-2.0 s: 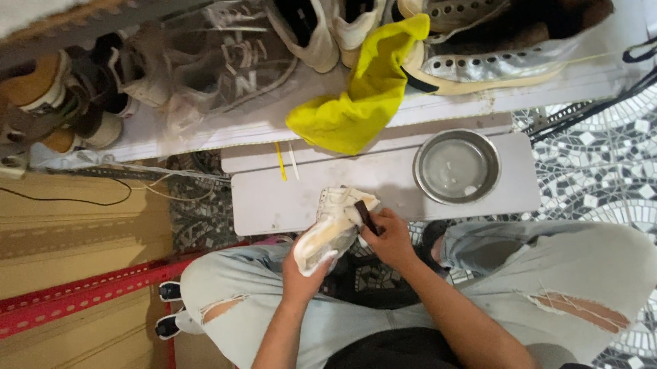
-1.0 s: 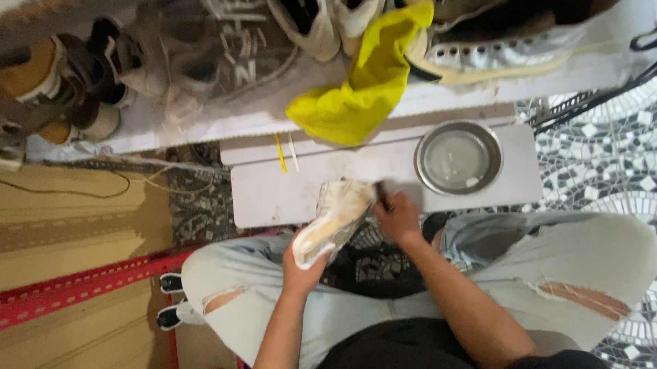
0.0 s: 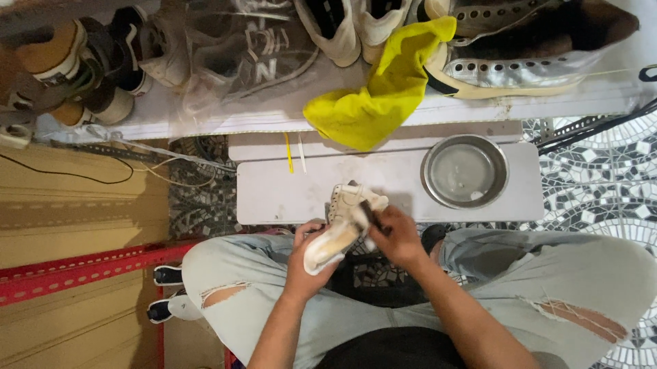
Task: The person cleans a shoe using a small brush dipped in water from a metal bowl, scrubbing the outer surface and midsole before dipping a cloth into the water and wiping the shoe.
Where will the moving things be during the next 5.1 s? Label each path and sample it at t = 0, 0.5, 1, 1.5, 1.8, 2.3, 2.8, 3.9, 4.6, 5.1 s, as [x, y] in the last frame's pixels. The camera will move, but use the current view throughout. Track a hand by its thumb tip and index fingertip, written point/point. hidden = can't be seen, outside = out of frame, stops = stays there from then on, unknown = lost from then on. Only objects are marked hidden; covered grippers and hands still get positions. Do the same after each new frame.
white sneaker with tan sole: [343, 229] [347, 233] [346, 229] [342, 229] [338, 226] [334, 221] [326, 211] [347, 208] [340, 208] [340, 209]
small dark scrubbing brush: [368, 216] [368, 216] [358, 232] [367, 219] [369, 216] [370, 209] [356, 214] [380, 189] [384, 194] [393, 189]
left hand: [341, 255]/[325, 232] [344, 268]/[340, 243] [345, 260]/[335, 238] [340, 255]/[327, 231] [335, 251]/[321, 228] [337, 242]/[320, 224] [311, 221]/[307, 218] [325, 229]/[324, 220] [321, 227]/[322, 216] [327, 231]/[324, 221]
right hand: [368, 225]/[377, 226] [362, 216]/[368, 213] [356, 241]/[360, 231] [364, 225]/[374, 232] [366, 226]/[373, 226] [368, 218]/[374, 222] [353, 219]/[360, 221] [374, 200]/[382, 199] [380, 205]/[386, 208] [388, 196]/[393, 202]

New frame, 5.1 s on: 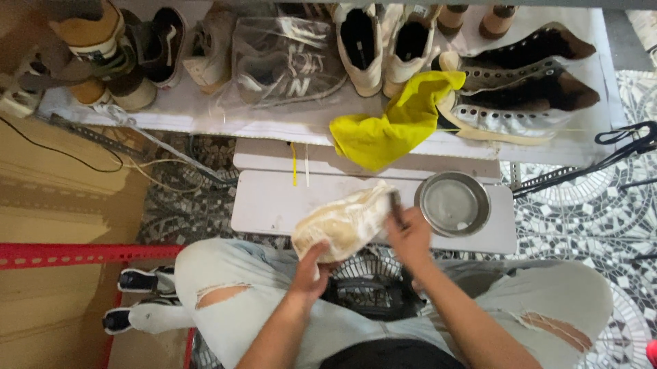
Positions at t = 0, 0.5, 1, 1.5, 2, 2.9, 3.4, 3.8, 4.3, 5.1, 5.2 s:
small dark scrubbing brush: [395, 209] [404, 212] [479, 201] [457, 197] [456, 201] [459, 201] [468, 202] [470, 201] [453, 204] [390, 207] [379, 206]
left hand: [328, 243]/[324, 234] [316, 240]/[313, 233] [318, 238]/[306, 230] [343, 228]/[324, 217] [337, 216]/[317, 193] [336, 237]/[314, 185] [346, 241]/[319, 193] [345, 241]/[311, 196] [350, 248]/[322, 199] [350, 252]/[330, 204] [347, 251]/[327, 205]
right hand: [390, 215]/[394, 221] [401, 218]/[405, 225] [476, 201]/[480, 204] [457, 206]/[467, 201] [455, 209]/[465, 205] [465, 194]/[459, 208] [464, 203]/[465, 207] [464, 205]/[476, 204] [453, 212]/[464, 203] [389, 209]/[395, 209] [380, 208]/[385, 210]

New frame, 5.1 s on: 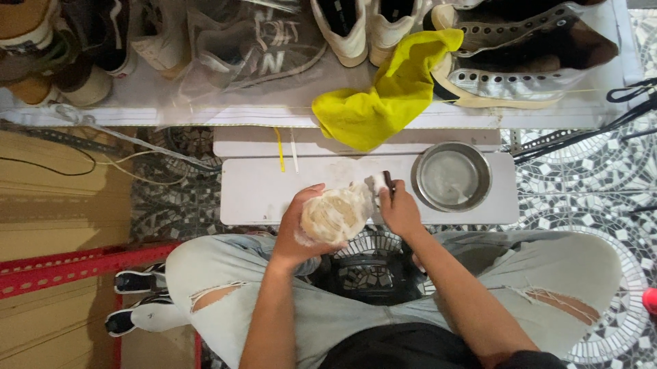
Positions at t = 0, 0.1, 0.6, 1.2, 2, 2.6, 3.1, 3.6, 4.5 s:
white sneaker with tan sole: [336, 214] [332, 213] [327, 217] [327, 222] [322, 222] [321, 218] [324, 223] [325, 218] [327, 213]
small dark scrubbing brush: [385, 186] [373, 186] [365, 197] [367, 196] [369, 195] [365, 194] [351, 197] [347, 191] [342, 193]
left hand: [346, 245]/[320, 194] [342, 244]/[317, 196] [335, 250]/[312, 196] [330, 256]/[310, 200] [323, 257]/[297, 203] [332, 253]/[307, 198] [342, 253]/[317, 198] [339, 244]/[323, 202] [348, 235]/[323, 190]
right hand: [384, 188]/[390, 187] [375, 188]/[380, 189] [363, 204]/[370, 195] [362, 206]/[368, 200] [367, 199]/[373, 198] [361, 201]/[369, 198] [348, 209]/[357, 199] [347, 203]/[355, 191] [344, 211]/[351, 193]

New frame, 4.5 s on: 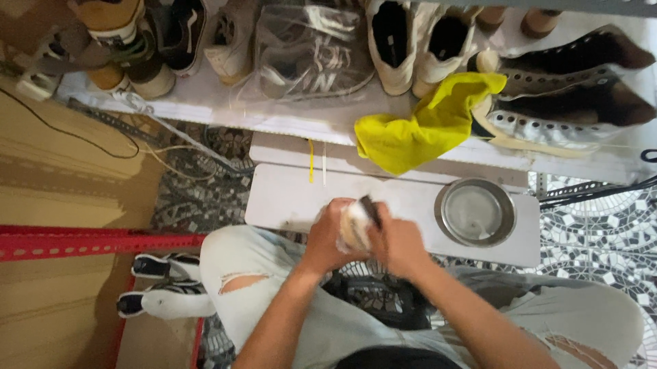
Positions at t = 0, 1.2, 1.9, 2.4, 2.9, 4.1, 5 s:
white sneaker with tan sole: [353, 229] [347, 222] [341, 227] [341, 230] [342, 232] [337, 229] [339, 235]
left hand: [372, 253]/[352, 206] [349, 252]/[333, 196] [343, 256]/[328, 204] [345, 257]/[330, 205] [344, 261]/[330, 207] [337, 258]/[321, 204] [345, 263]/[328, 211]
right hand: [369, 229]/[377, 214] [375, 231]/[381, 224] [372, 221]/[380, 218] [373, 220]/[382, 214] [374, 221]/[384, 215] [372, 223]/[383, 220] [364, 237]/[374, 230]

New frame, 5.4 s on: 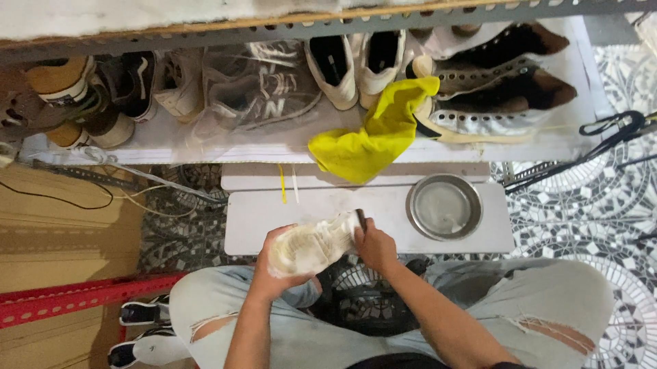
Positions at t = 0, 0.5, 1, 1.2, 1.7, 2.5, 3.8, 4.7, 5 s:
white sneaker with tan sole: [313, 244] [309, 242] [306, 241] [307, 244] [307, 244] [316, 246] [325, 250] [343, 241] [339, 245]
small dark scrubbing brush: [359, 221] [360, 220] [341, 220] [327, 234] [331, 224] [356, 221] [353, 223] [366, 221] [369, 227]
left hand: [313, 274]/[289, 226] [311, 269]/[283, 224] [308, 269]/[283, 224] [311, 272]/[286, 227] [312, 270]/[287, 226] [320, 271]/[297, 225] [333, 281]/[315, 228] [355, 272]/[336, 218] [350, 277]/[332, 221]
right hand: [356, 230]/[364, 228] [357, 227]/[364, 228] [341, 232]/[351, 224] [327, 249]/[338, 241] [338, 247]/[335, 223] [354, 232]/[364, 228] [352, 241]/[354, 231] [364, 231]/[373, 224] [369, 236]/[375, 236]

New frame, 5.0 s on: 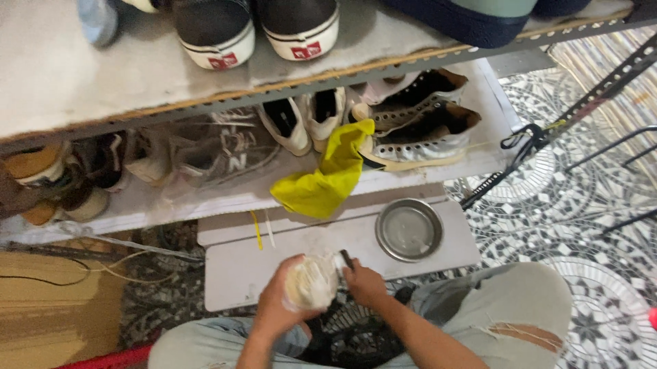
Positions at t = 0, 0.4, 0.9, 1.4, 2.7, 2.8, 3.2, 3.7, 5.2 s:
white sneaker with tan sole: [310, 282] [297, 280] [293, 278] [325, 286] [333, 264] [333, 261] [327, 266] [336, 257] [331, 268]
small dark scrubbing brush: [344, 261] [398, 244] [388, 246] [402, 240] [368, 234] [363, 226] [333, 257] [319, 282] [337, 238]
left hand: [325, 311]/[301, 260] [299, 313]/[271, 268] [281, 314]/[258, 279] [296, 320]/[289, 287] [325, 292]/[316, 287] [327, 293]/[315, 287] [326, 297]/[313, 281] [325, 301]/[312, 288] [326, 316]/[311, 294]
right hand: [345, 270]/[351, 270] [399, 250]/[400, 266] [389, 247]/[391, 266] [407, 234]/[388, 248] [366, 240]/[375, 232] [362, 233]/[370, 217] [343, 255]/[330, 247] [329, 275]/[317, 273] [347, 238]/[338, 235]

